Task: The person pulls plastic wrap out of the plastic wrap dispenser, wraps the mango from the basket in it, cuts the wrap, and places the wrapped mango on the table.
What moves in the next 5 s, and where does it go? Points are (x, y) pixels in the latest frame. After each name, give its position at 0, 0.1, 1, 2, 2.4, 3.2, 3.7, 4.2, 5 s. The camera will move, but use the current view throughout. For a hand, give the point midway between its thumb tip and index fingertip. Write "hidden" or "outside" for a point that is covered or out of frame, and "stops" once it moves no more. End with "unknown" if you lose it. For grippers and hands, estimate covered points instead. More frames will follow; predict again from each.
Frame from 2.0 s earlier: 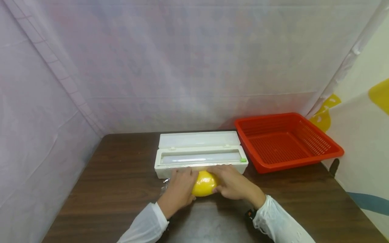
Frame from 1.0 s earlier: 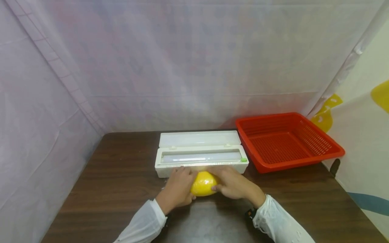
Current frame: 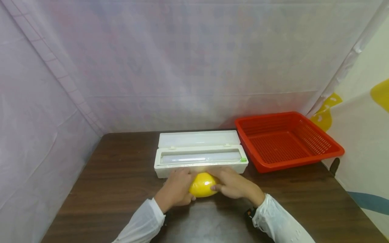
sheet of clear plastic wrap: (202, 180) (202, 180) (201, 181) (202, 180) (201, 179) (202, 179) (223, 183) (224, 184) (220, 181)
left hand: (195, 185) (195, 185) (194, 186) (196, 186) (195, 185) (198, 185) (196, 186) (196, 185) (196, 170)
right hand: (205, 180) (206, 180) (205, 183) (207, 184) (206, 183) (205, 184) (233, 156) (234, 159) (230, 158)

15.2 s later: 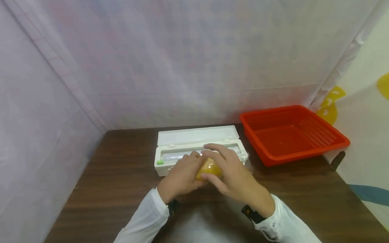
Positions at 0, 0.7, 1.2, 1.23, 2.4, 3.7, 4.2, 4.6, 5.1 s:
yellow mango: (208, 169) (206, 167) (206, 163) (207, 163) (210, 161) (210, 158) stops
sheet of clear plastic wrap: (208, 167) (206, 167) (206, 163) (207, 163) (210, 161) (210, 158) stops
left hand: (209, 170) (205, 165) (204, 161) (204, 161) (204, 159) (196, 146) (192, 143) (190, 141) (194, 142)
right hand: (198, 166) (201, 150) (209, 148) (209, 147) (212, 144) (217, 141) (221, 140) stops

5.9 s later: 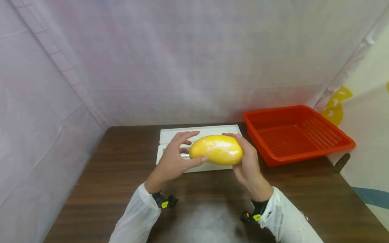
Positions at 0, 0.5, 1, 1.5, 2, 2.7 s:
yellow mango: (216, 150) (210, 147) (211, 155) (212, 167) (209, 180) (207, 187)
sheet of clear plastic wrap: (216, 150) (210, 147) (211, 155) (212, 167) (209, 180) (207, 187)
left hand: (202, 144) (194, 147) (195, 153) (199, 167) (198, 179) (197, 186)
right hand: (229, 134) (231, 132) (220, 159) (220, 170) (216, 181) (214, 188)

